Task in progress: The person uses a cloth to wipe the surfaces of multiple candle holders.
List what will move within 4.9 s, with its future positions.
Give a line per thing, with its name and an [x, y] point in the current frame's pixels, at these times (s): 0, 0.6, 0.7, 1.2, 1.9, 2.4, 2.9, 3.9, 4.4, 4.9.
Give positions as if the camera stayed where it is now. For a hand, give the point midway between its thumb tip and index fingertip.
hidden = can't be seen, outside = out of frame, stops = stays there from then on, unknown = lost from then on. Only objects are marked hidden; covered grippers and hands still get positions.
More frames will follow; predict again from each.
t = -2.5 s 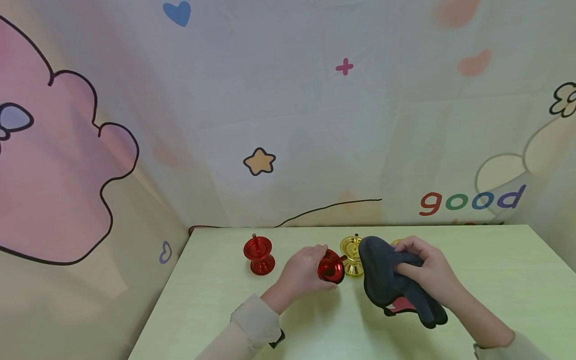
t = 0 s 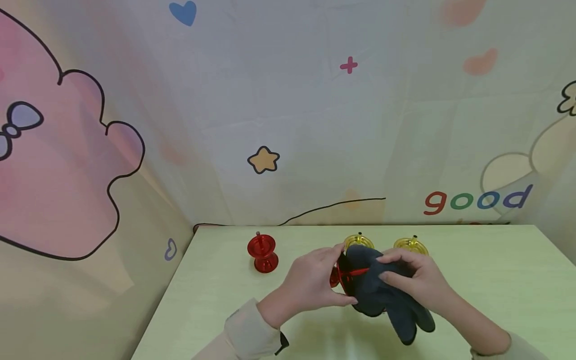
dark gray glove used as a cloth: [385, 290] [387, 269] [386, 269] [385, 283] [397, 297] [395, 297] [398, 299] [396, 300] [403, 294] [396, 288]
left hand: [349, 266] [349, 263] [349, 263] [350, 264] [353, 271] [357, 269] [355, 274] [356, 276] [346, 266] [354, 264]
right hand: [375, 261] [361, 270] [357, 270] [353, 280] [359, 284] [358, 274] [360, 285] [358, 282] [367, 258] [365, 244]

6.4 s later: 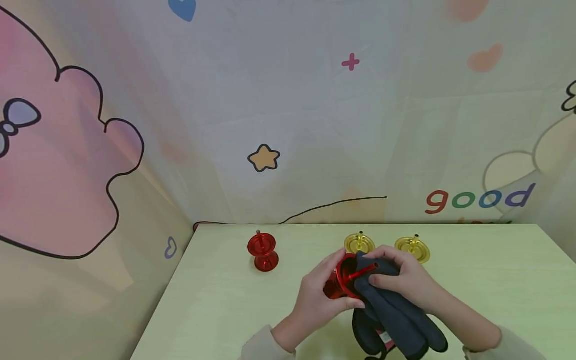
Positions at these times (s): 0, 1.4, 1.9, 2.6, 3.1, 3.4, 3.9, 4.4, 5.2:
red candle holder: [342, 279] [340, 285] [344, 272] [341, 281] [342, 274] [341, 291] [342, 272] [340, 288] [330, 266]
dark gray glove used as a cloth: [392, 308] [393, 310] [383, 306] [390, 309] [386, 308] [395, 315] [384, 305] [395, 313] [388, 290]
left hand: [353, 270] [352, 270] [350, 263] [349, 265] [350, 266] [351, 272] [350, 265] [354, 279] [328, 247]
right hand: [363, 263] [361, 266] [362, 258] [362, 263] [361, 261] [361, 269] [361, 256] [360, 269] [376, 247]

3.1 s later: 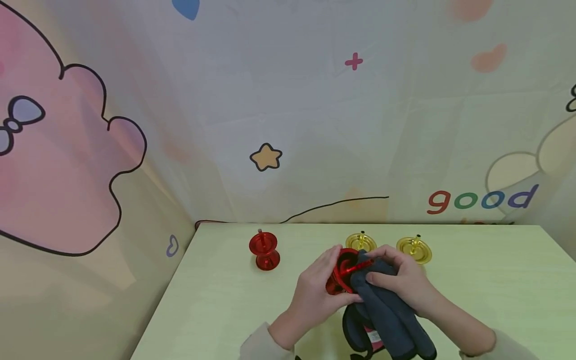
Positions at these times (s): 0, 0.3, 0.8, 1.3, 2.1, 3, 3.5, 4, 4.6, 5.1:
red candle holder: [344, 274] [342, 291] [344, 271] [341, 288] [331, 266] [338, 264] [343, 275] [344, 272] [345, 277] [345, 271]
dark gray glove used as a cloth: [387, 308] [396, 315] [385, 304] [397, 313] [389, 290] [370, 308] [379, 314] stops
left hand: [352, 266] [353, 272] [352, 265] [355, 278] [329, 246] [336, 249] [343, 257] [337, 253] [335, 250] [341, 253]
right hand: [362, 261] [363, 269] [363, 255] [361, 269] [377, 247] [354, 274] [364, 272] stops

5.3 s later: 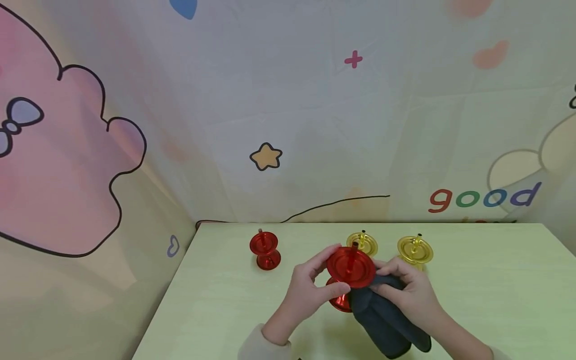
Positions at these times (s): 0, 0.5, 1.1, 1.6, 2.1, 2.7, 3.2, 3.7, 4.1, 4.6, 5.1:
red candle holder: [348, 276] [346, 271] [346, 288] [346, 274] [343, 273] [349, 283] [345, 272] [345, 285] [332, 263] [318, 244] [316, 245]
dark gray glove used as a cloth: [386, 316] [383, 313] [387, 318] [384, 313] [381, 314] [390, 317] [383, 314] [385, 318] [389, 302] [401, 308] [408, 313]
left hand: [344, 256] [335, 249] [342, 262] [337, 253] [340, 256] [346, 261] [342, 255] [344, 260] [328, 244] [315, 229] [315, 231]
right hand: [370, 272] [368, 268] [368, 278] [368, 270] [365, 275] [372, 274] [367, 273] [369, 276] [375, 268] [386, 270] [390, 276]

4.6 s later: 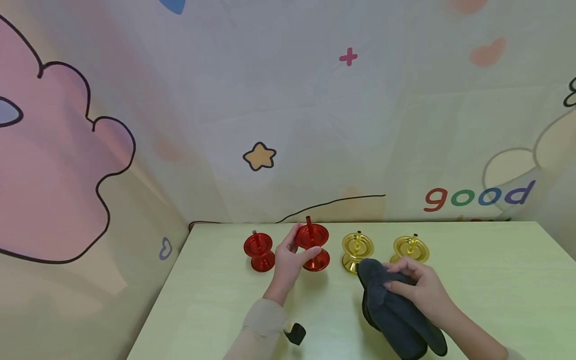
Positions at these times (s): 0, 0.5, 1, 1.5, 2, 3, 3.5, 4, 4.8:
gold candle holder: [356, 252] [356, 252] [356, 252] [356, 252] [356, 252] [360, 252] [361, 253] [363, 261] [377, 280]
dark gray glove used as a cloth: [397, 310] [404, 315] [405, 319] [407, 319] [424, 310] [434, 313] [436, 314] [439, 309] [423, 285]
left hand: [311, 230] [311, 232] [311, 237] [305, 240] [334, 236] [357, 239] [358, 240] [362, 246] [380, 266]
right hand: [382, 272] [386, 278] [388, 282] [389, 282] [407, 272] [418, 273] [419, 273] [422, 267] [400, 252]

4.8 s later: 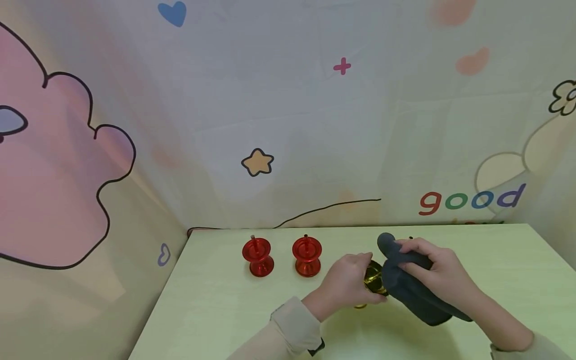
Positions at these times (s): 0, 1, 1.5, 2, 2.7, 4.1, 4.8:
gold candle holder: [372, 280] [365, 280] [358, 277] [358, 278] [366, 285] [350, 284] [349, 293]
dark gray glove used as a cloth: [418, 285] [412, 300] [420, 289] [416, 279] [413, 306] [412, 307] [412, 314]
left hand: [376, 268] [379, 267] [368, 265] [371, 266] [374, 271] [368, 271] [365, 277]
right hand: [395, 253] [397, 257] [397, 255] [376, 274] [372, 278] [368, 285] [368, 292]

